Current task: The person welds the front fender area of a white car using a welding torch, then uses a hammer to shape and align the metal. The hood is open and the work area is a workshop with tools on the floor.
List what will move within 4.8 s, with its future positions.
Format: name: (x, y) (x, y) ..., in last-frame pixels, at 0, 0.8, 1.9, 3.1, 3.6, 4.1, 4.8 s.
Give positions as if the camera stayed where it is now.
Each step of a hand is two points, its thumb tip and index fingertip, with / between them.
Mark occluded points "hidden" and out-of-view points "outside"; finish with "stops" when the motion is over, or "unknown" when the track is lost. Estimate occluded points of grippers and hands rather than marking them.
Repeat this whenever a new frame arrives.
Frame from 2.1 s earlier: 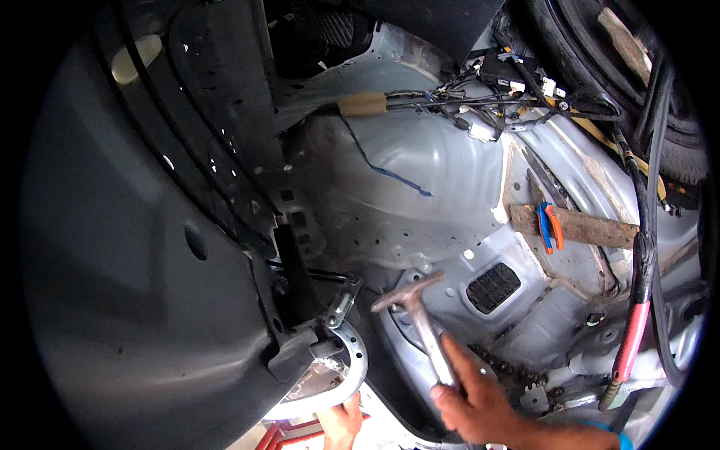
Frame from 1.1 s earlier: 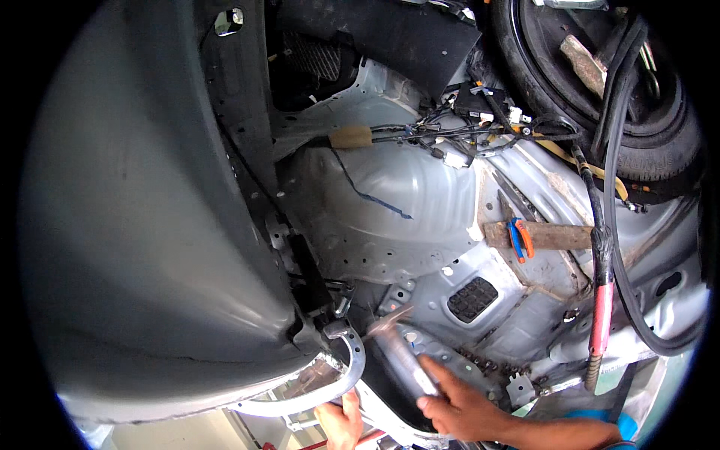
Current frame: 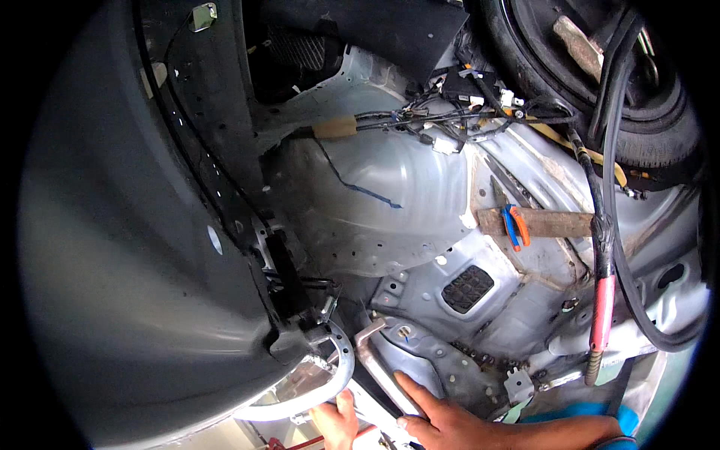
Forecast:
steel body hammer: (387, 380) (386, 367) (390, 355) (414, 375) (469, 388) (496, 259) hidden
club hammer with black handle: (306, 380) (305, 384) (300, 385) (310, 379) (333, 369) (351, 429) (370, 436)
left hand: (342, 388)/(332, 379) (341, 391)/(325, 377) (335, 391)/(318, 378) (342, 381)/(324, 372) (350, 370)/(334, 366) (374, 431)/(374, 423) (400, 446)/(405, 433)
right hand: (406, 416)/(403, 370) (406, 404)/(408, 358) (392, 392)/(391, 348) (410, 392)/(418, 348) (489, 343)/(511, 302) (518, 234)/(521, 225) (595, 195)/(597, 184)

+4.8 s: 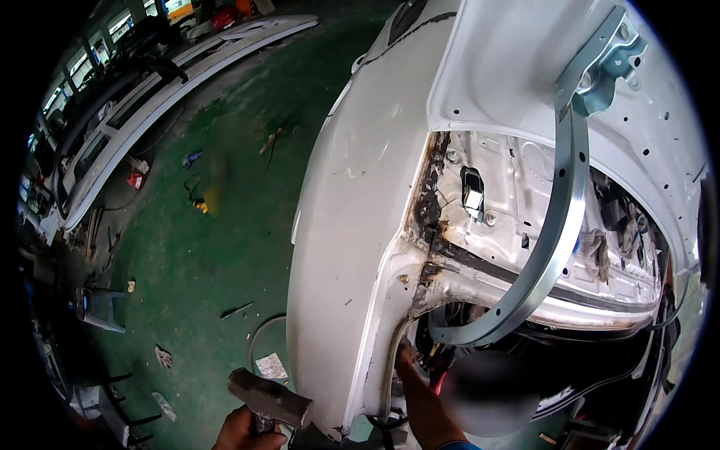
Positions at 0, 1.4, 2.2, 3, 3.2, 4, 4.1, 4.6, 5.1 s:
club hammer with black handle: (267, 413) (483, 382) (473, 382) hidden hidden hidden hidden hidden hidden
MIG welding torch: (441, 363) (441, 363) (440, 369) outside (448, 443) (400, 359) stops
left hand: (285, 436)/(280, 419) (475, 422)/(466, 403) outside outside outside (412, 439)/(386, 420) (411, 436)/(387, 419) (410, 432)/(387, 417) (408, 430)/(386, 416)
right hand: (388, 347)/(389, 345) (465, 402)/(464, 397) (427, 374)/(428, 375) outside outside outside stops

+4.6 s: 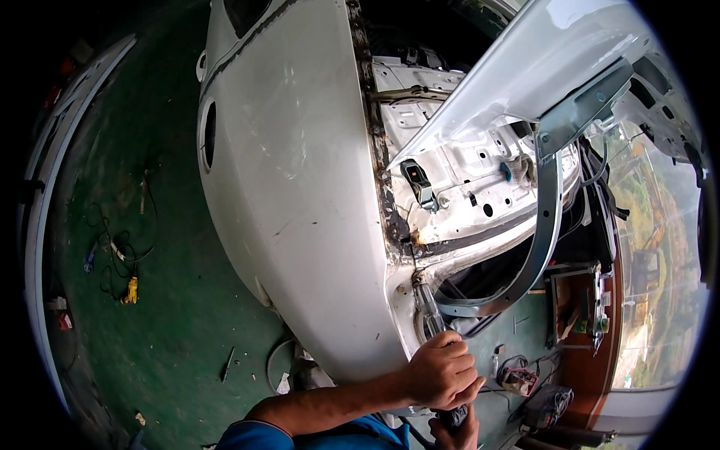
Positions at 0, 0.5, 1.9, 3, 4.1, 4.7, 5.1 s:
right hand: (434, 422)/(447, 399) (433, 422)/(445, 401) (434, 423)/(445, 406) (441, 426)/(454, 405) (447, 419)/(458, 409) (450, 424)/(462, 406) (452, 423)/(462, 407)

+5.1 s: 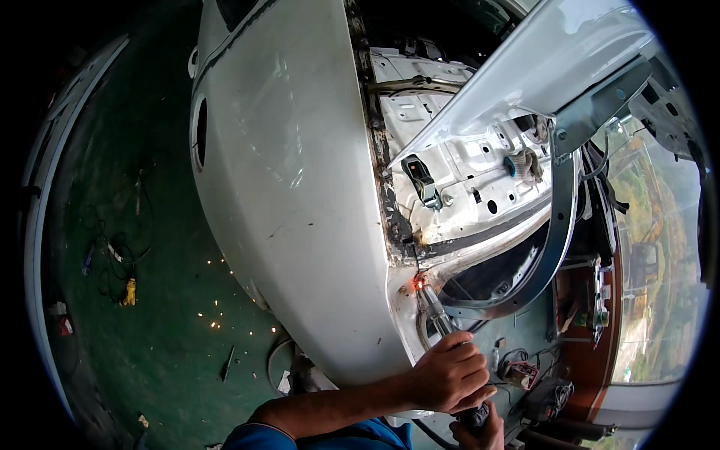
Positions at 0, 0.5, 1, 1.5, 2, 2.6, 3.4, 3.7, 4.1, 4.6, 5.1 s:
left hand: (493, 388)/(476, 380) (493, 387)/(477, 379) (493, 394)/(483, 379) (494, 392)/(487, 376) (491, 387)/(486, 373) (493, 394)/(492, 375) (493, 390)/(489, 375) (494, 402)/(492, 381) (491, 399)/(480, 387) stops

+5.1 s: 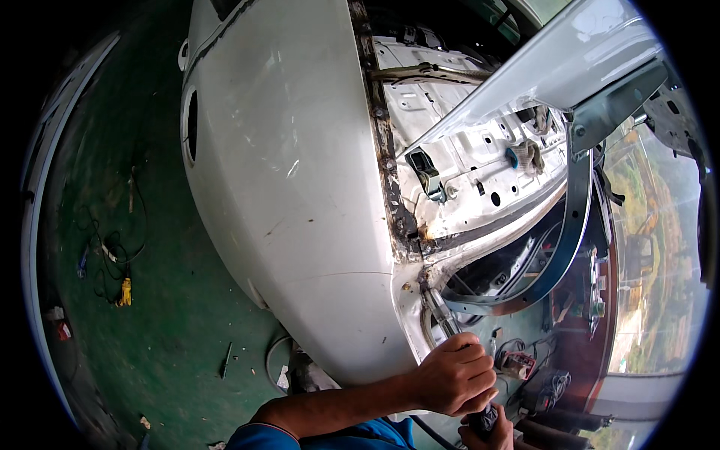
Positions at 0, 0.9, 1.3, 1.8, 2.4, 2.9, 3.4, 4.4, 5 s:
MIG welding torch: (454, 336) (457, 340) (459, 340) (472, 366) (448, 377) (433, 368) (436, 361) stops
left hand: (491, 388)/(485, 381) (495, 393)/(487, 382) (495, 395)/(494, 380) (505, 420)/(498, 406) (484, 440)/(473, 424) (446, 425)/(445, 407) (450, 419)/(449, 404) (453, 415)/(452, 401) (452, 414)/(454, 401)
right hand: (465, 429)/(475, 410) (466, 433)/(473, 414) (468, 434)/(476, 418) (467, 437)/(481, 415) outside/(456, 431) outside/(423, 434) outside/(418, 437) unknown

